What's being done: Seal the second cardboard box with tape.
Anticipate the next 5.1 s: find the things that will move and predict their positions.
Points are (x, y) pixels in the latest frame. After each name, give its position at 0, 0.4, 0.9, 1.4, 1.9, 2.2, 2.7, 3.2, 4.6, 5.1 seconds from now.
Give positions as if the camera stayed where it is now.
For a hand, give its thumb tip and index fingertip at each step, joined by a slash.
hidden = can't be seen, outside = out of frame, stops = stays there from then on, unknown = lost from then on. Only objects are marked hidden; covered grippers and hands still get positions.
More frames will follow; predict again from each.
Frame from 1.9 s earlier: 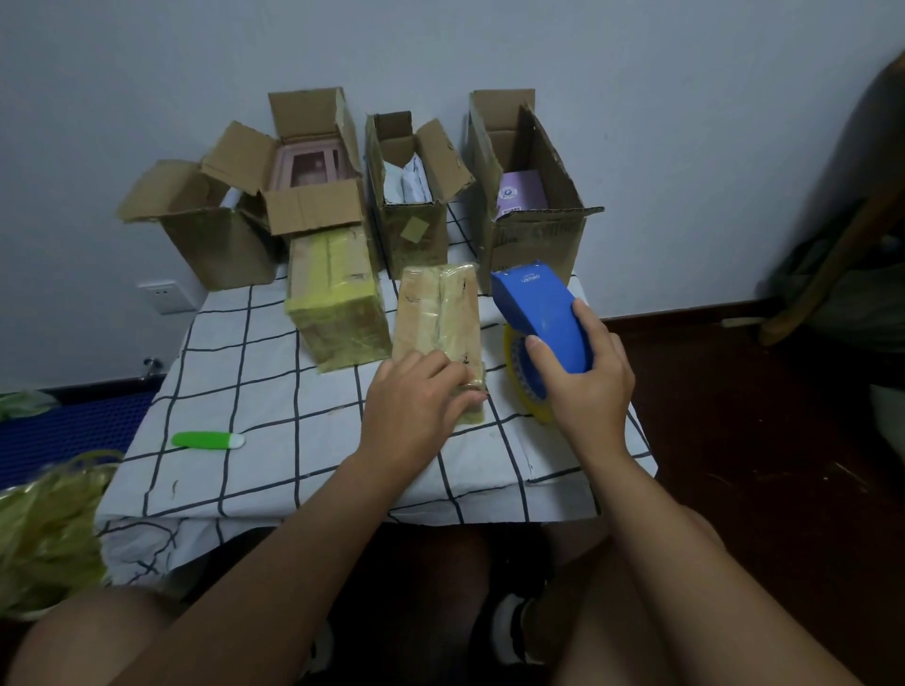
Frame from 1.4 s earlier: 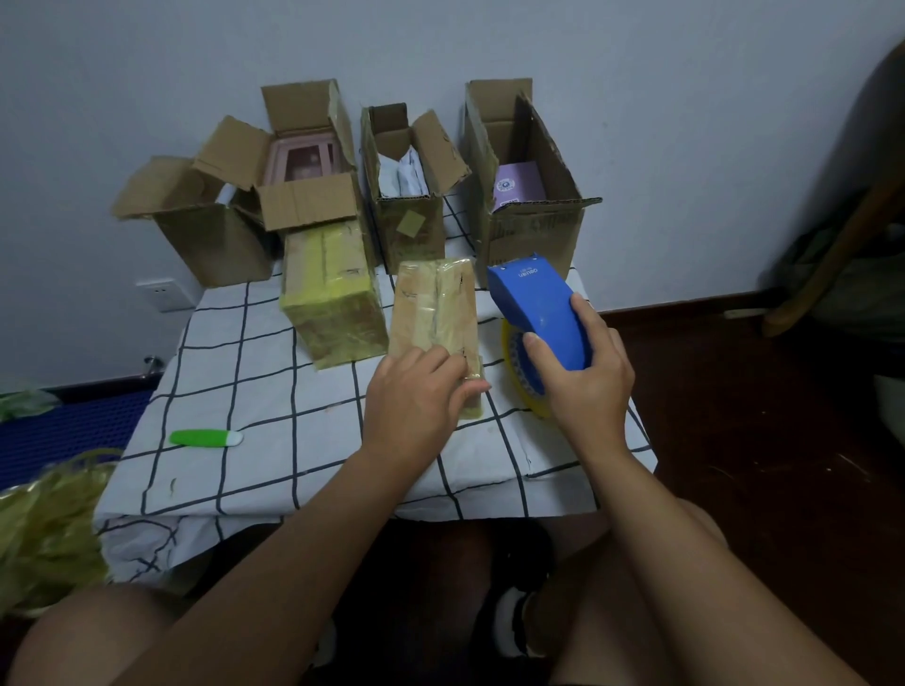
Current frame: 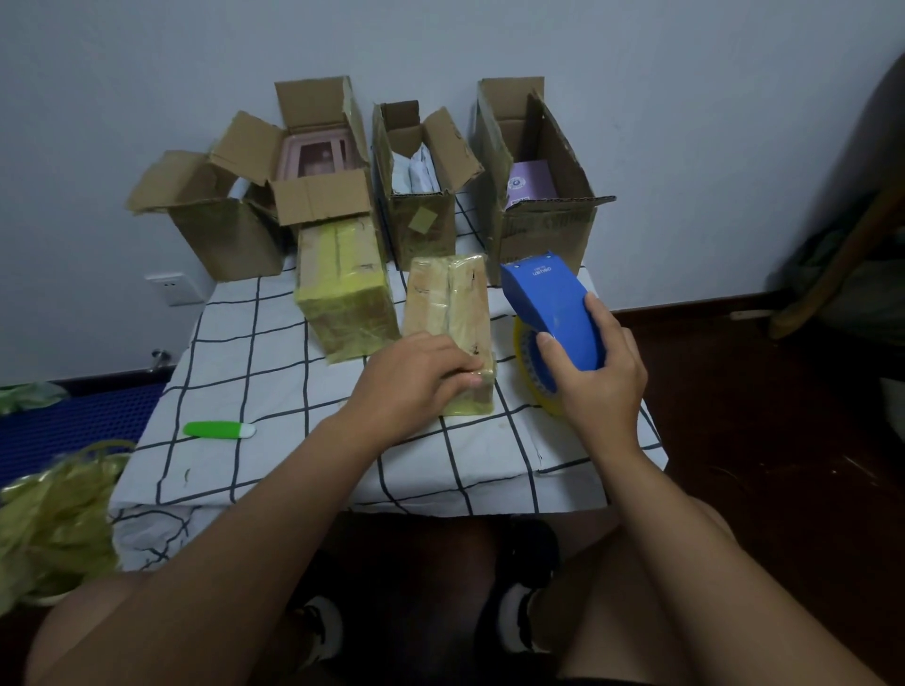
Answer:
small tan cardboard box with clear tape: (448, 330) (447, 330) (443, 328) (445, 328) (444, 328) (444, 329) (444, 328) (445, 327) (443, 327) (435, 359)
left hand: (482, 375)/(478, 362) (472, 375)/(472, 365) (453, 372)/(451, 364) (453, 373)/(447, 362) (440, 365)/(438, 354) (440, 374)/(437, 354) (432, 381)/(436, 345) (437, 373)/(439, 357) (415, 384)/(414, 372) (384, 405)/(383, 400)

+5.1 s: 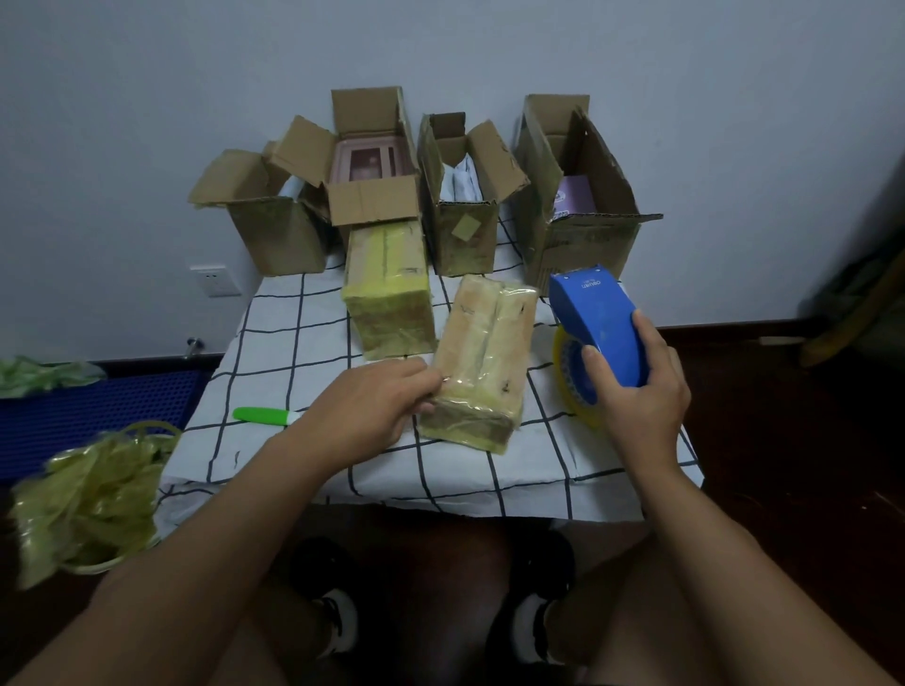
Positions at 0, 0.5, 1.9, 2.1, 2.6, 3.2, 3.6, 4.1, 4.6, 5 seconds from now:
blue tape dispenser with yellowish tape roll: (595, 341) (596, 342) (672, 328) (663, 330) (622, 348) (582, 387) (574, 393) (570, 416) (575, 411) (573, 407)
small tan cardboard box with clear tape: (481, 362) (482, 358) (531, 398) (523, 377) (498, 330) stops
left hand: (431, 403)/(429, 398) (466, 402)/(451, 395) (548, 464)/(555, 423) (522, 428)/(524, 396) (483, 366)/(493, 339) (502, 298)/(518, 325) (427, 298)/(474, 350) (465, 333)/(486, 388) (460, 385)/(473, 388) (459, 386)/(460, 393)
right hand: (592, 350)/(638, 311) (591, 351)/(638, 310) (682, 323)/(732, 294) (673, 323)/(720, 292) (652, 336)/(673, 299) (639, 370)/(586, 324) (627, 376)/(579, 329) (615, 401)/(575, 345) (615, 398)/(581, 342) (595, 407)/(574, 332)

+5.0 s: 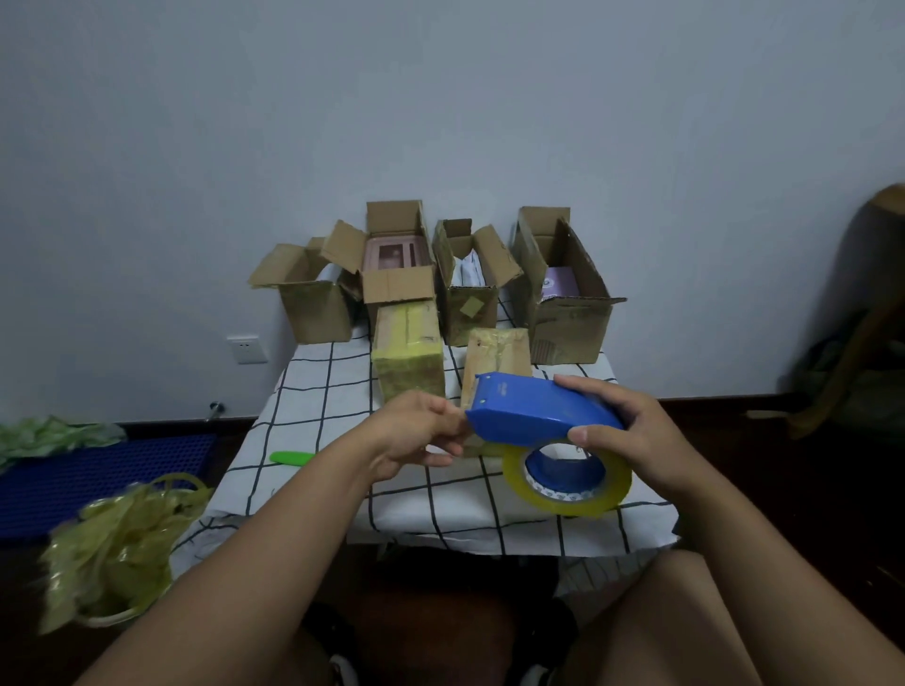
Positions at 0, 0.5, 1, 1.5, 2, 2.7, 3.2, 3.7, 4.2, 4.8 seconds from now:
blue tape dispenser with yellowish tape roll: (554, 436) (620, 416) (631, 409) (623, 414) (616, 425) (602, 428) (601, 422) (617, 379) (570, 390) (591, 394)
left hand: (467, 425)/(469, 429) (446, 388)/(442, 399) (463, 401)/(455, 400) (466, 404)/(461, 406) (466, 401)/(469, 371) (489, 434)/(509, 408) (494, 441)/(512, 409) (523, 397)/(511, 421) (530, 422)/(515, 421) (496, 398)/(501, 388)
right hand: (569, 434)/(553, 381) (631, 411)/(607, 363) (639, 403)/(616, 363) (631, 410)/(608, 371) (621, 421)/(606, 382) (611, 428)/(597, 387) (593, 414)/(574, 385) (611, 362)/(611, 329) (572, 383)/(597, 357) (600, 395)/(621, 371)

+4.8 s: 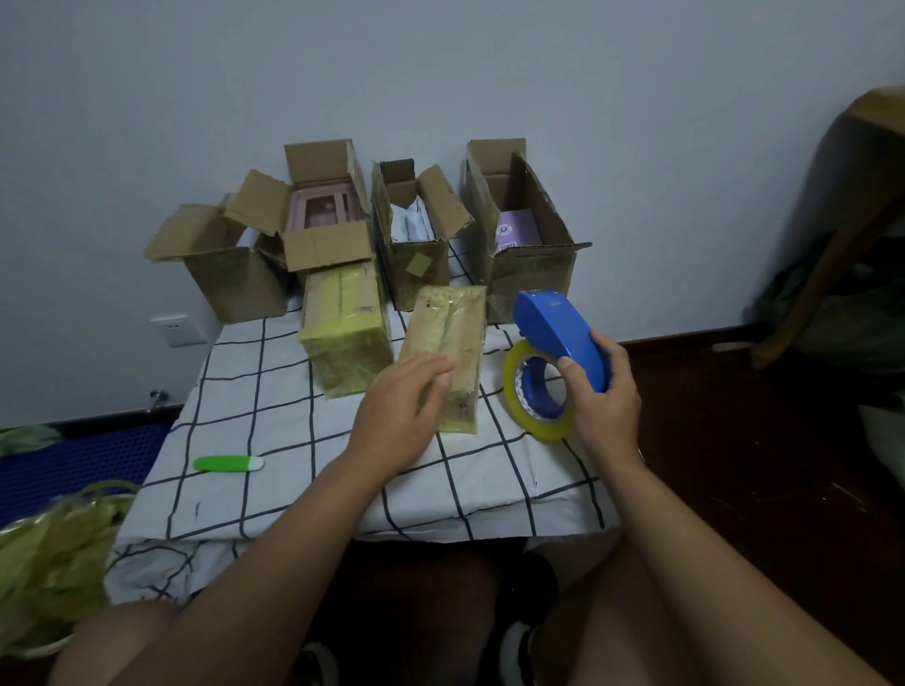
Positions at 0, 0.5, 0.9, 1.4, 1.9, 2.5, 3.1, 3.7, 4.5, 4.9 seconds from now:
left hand: (445, 376)/(453, 361) (460, 389)/(459, 379) (471, 395)/(459, 386) (475, 395)/(457, 390) (448, 390)/(454, 371) (428, 394)/(434, 379) (422, 397)/(425, 379) (412, 395)/(394, 389) (407, 394)/(411, 390) (413, 394)/(415, 362)

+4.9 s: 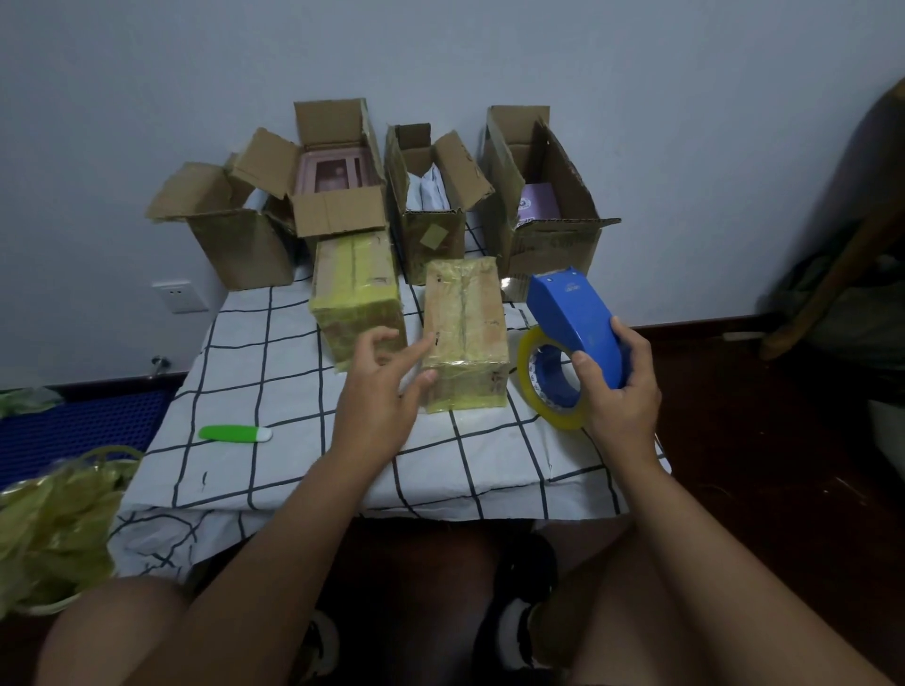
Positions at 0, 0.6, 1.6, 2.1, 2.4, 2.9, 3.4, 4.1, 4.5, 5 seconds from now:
blue tape dispenser with yellowish tape roll: (570, 345) (576, 343) (581, 343) (590, 326) (529, 285) (412, 274) (414, 265) (377, 335) (394, 367) (403, 373)
small tan cardboard box with clear tape: (465, 334) (467, 330) (469, 328) (465, 378) (346, 479) (184, 380) (269, 316) (268, 308) stops
left hand: (428, 371)/(432, 338) (461, 360)/(456, 366) (498, 365)/(486, 362) (470, 419)/(489, 374) (339, 504)/(365, 426) (183, 415)/(192, 360) (258, 356)/(277, 319) (256, 267)/(283, 303) (281, 321)/(293, 333) (314, 317)/(310, 326)
right hand: (578, 355)/(611, 318) (586, 353)/(618, 318) (592, 350)/(626, 320) (604, 321)/(636, 296) (550, 277)/(588, 242) (426, 261)/(466, 215) (428, 267)/(454, 217) (393, 345)/(410, 276) (415, 390)/(420, 306) (427, 398)/(435, 312)

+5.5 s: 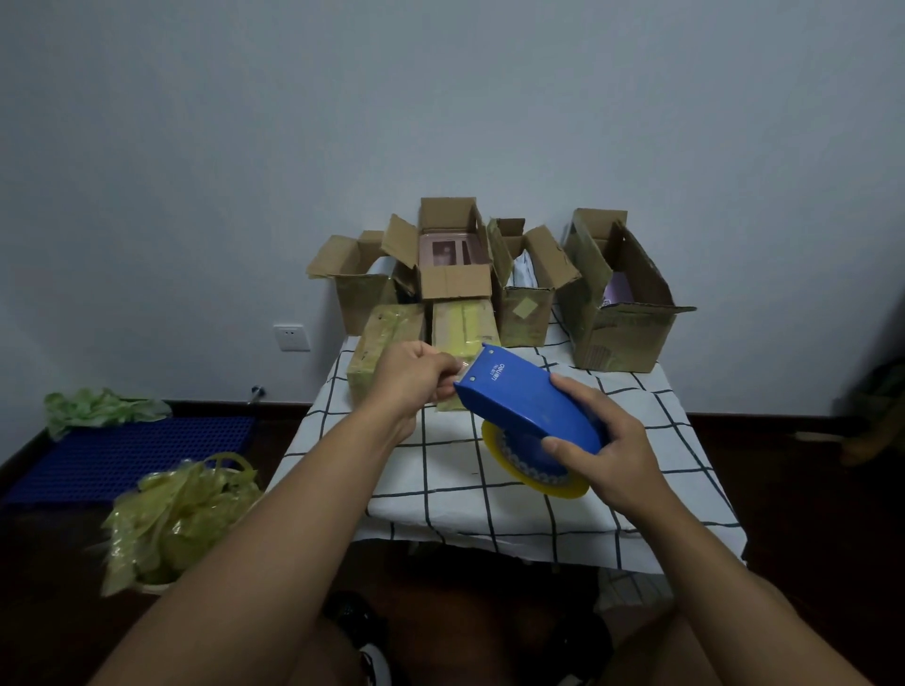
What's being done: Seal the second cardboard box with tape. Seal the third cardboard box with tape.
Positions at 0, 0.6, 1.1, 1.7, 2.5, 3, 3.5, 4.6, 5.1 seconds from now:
blue tape dispenser with yellowish tape roll: (530, 416) (533, 427) (529, 421) (536, 397) (433, 245) (402, 147) (319, 107) outside (174, 109)
left hand: (456, 360)/(451, 365) (455, 356)/(450, 367) (434, 346)/(426, 332) (381, 340)/(383, 337) (374, 299)/(365, 285) (311, 224)/(309, 219) (203, 148)/(213, 140) outside (85, 122)/(139, 115)
right hand: (550, 440)/(551, 375) (545, 442)/(545, 380) (545, 443)/(546, 379) (549, 417)/(550, 349) (449, 240)/(444, 208) (413, 149)/(415, 113) (318, 104)/(338, 92) outside/(16, 86) (159, 104)/(221, 97)

